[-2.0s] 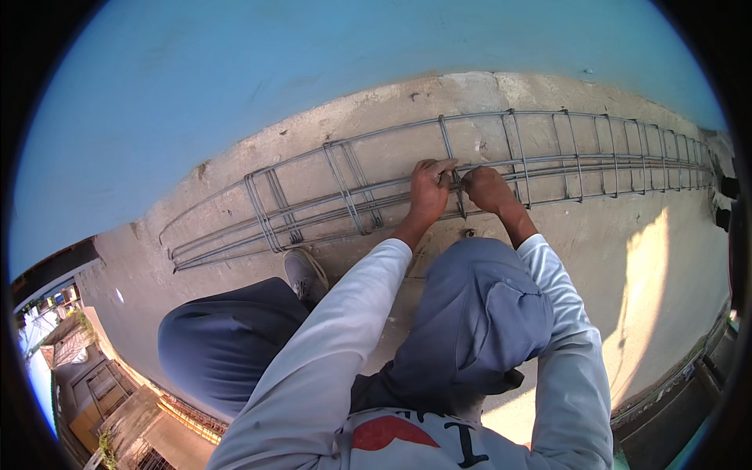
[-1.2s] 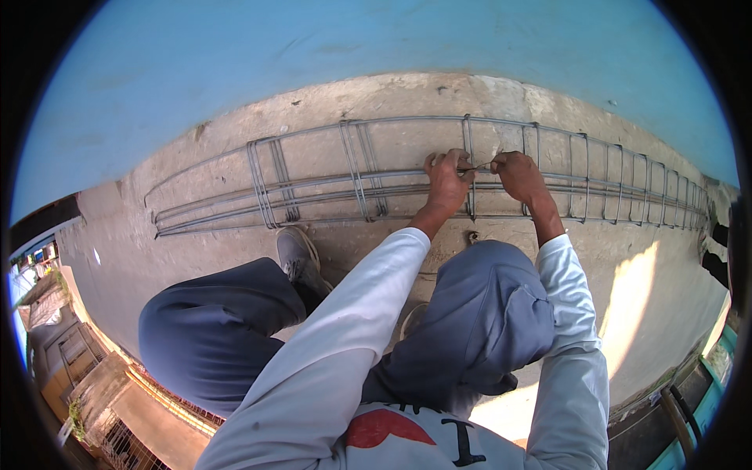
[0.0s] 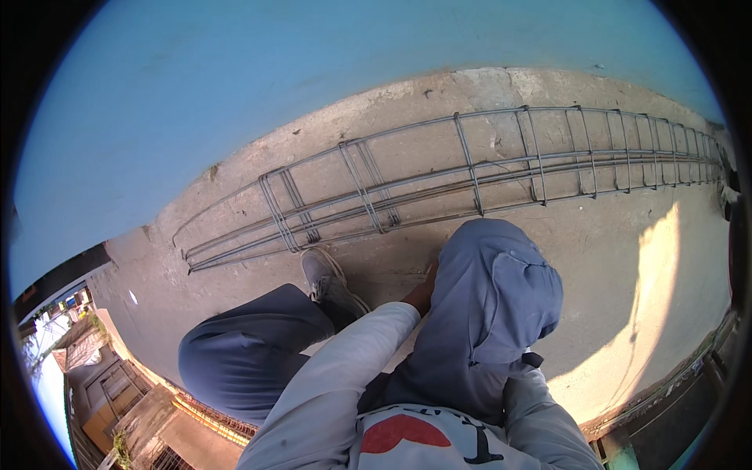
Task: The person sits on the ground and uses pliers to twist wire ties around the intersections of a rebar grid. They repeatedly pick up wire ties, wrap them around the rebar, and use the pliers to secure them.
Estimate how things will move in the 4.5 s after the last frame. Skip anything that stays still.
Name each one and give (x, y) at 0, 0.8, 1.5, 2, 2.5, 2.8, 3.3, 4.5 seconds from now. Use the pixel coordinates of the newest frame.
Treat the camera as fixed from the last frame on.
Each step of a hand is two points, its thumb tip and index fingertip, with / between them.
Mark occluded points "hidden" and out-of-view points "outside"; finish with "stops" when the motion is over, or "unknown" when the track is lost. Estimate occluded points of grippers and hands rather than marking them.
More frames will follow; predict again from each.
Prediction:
red-handled pliers: hidden hidden (506, 167) (491, 175) (484, 170) (482, 160) (473, 160) (481, 165)
left hand: (472, 270)/(474, 258) (425, 193)/(422, 188) (495, 195)/(499, 194) (506, 190)/(519, 193) (508, 190)/(520, 194) (508, 185)/(520, 188) (507, 185)/(519, 188) (475, 179)/(461, 151)
right hand: (490, 310)/(498, 295) (529, 294)/(521, 284) (553, 179)/(532, 161) (537, 205)/(539, 198) (537, 180)/(545, 182) (532, 169)/(539, 170) (525, 165)/(535, 165) (515, 174)/(534, 165)

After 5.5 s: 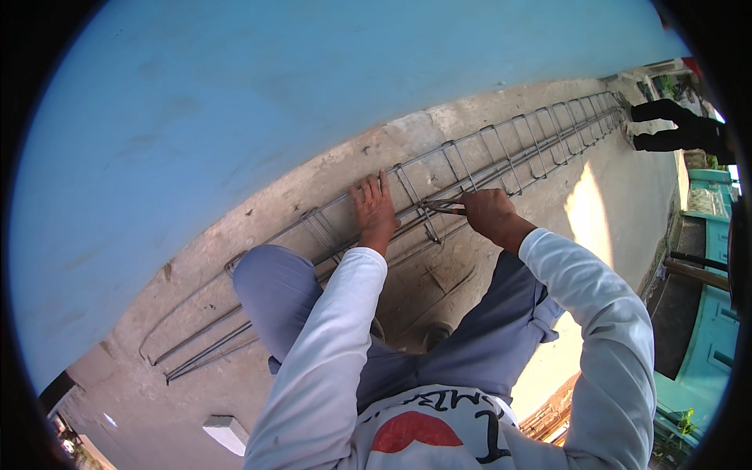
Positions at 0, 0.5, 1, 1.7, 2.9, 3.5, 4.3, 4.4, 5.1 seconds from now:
red-handled pliers: (447, 206) (452, 204) (449, 224) (467, 211) (463, 216) (469, 208) (472, 219) stops
left hand: (395, 220)/(381, 171) (398, 223)/(382, 172) (411, 216)/(387, 177) (448, 192)/(453, 197) (447, 193)/(449, 199) (443, 187)/(454, 194) (443, 190)/(453, 198) (442, 190)/(452, 200) (432, 204)/(440, 217)
right hand: (470, 212)/(475, 206) (477, 209)/(477, 201) (453, 234)/(463, 249) (483, 226)/(484, 204) (464, 230)/(473, 219) (469, 223)/(486, 234) (472, 232)/(485, 244) (476, 233)/(489, 230) (481, 246)/(475, 234)

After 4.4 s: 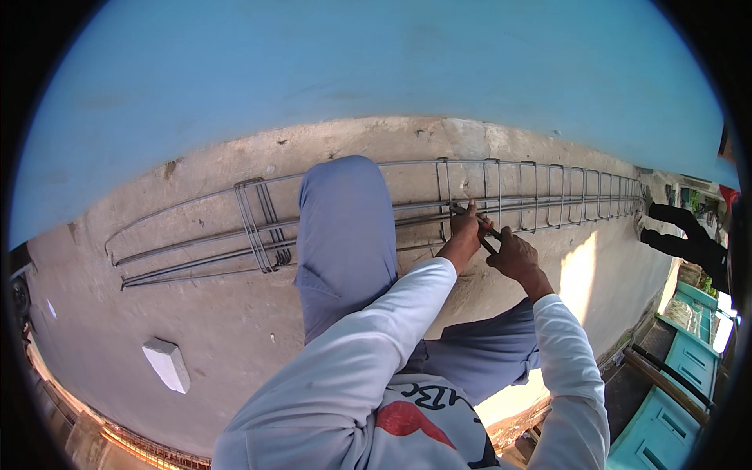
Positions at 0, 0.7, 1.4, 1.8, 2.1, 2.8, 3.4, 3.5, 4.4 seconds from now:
red-handled pliers: (484, 233) (488, 234) (459, 228) (448, 246) (436, 252) stops
thin wire tie: (452, 208) (451, 209) (457, 199) (477, 218) (466, 219) hidden hidden hidden hidden
rectangular steel stirrup: (360, 197) (360, 197) (360, 197) (360, 197) (360, 197) (360, 197) (359, 207) (367, 205) (372, 206)
rectangular steel stirrup: (355, 201) (355, 201) (355, 201) (355, 201) (355, 201) (355, 201) (355, 201) (355, 201) (340, 212)
left hand: (472, 198)/(476, 211) (456, 207)/(459, 222) (469, 179)/(469, 192) (488, 202)/(488, 207) (477, 198)/(476, 203) (378, 137)/(370, 136) (354, 171)/(345, 160) (365, 173)/(356, 159) (335, 207)/(324, 212)
right hand: (490, 248)/(502, 250) (490, 262)/(486, 249) (474, 256)/(474, 246) (477, 226)/(468, 226) (473, 227)/(466, 229) (429, 248)/(423, 252) (363, 249)/(362, 246) (369, 248)/(367, 245) (384, 249)/(386, 250)

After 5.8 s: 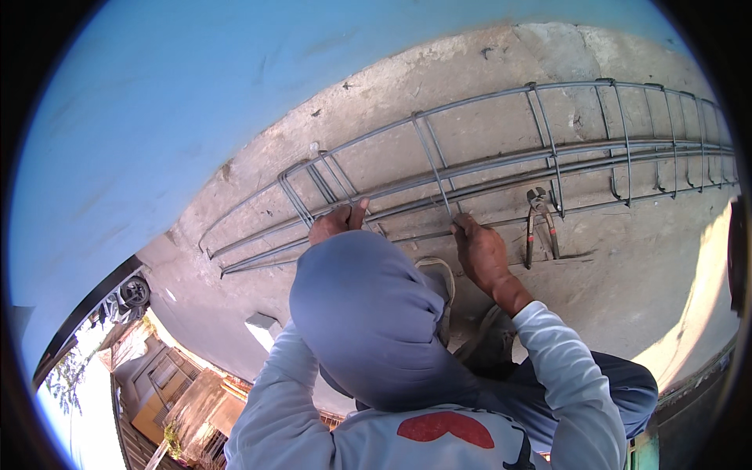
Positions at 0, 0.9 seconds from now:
left hand: (368, 208)/(356, 218) (430, 112)/(427, 110)
right hand: (455, 229)/(458, 226) (473, 226)/(475, 223)

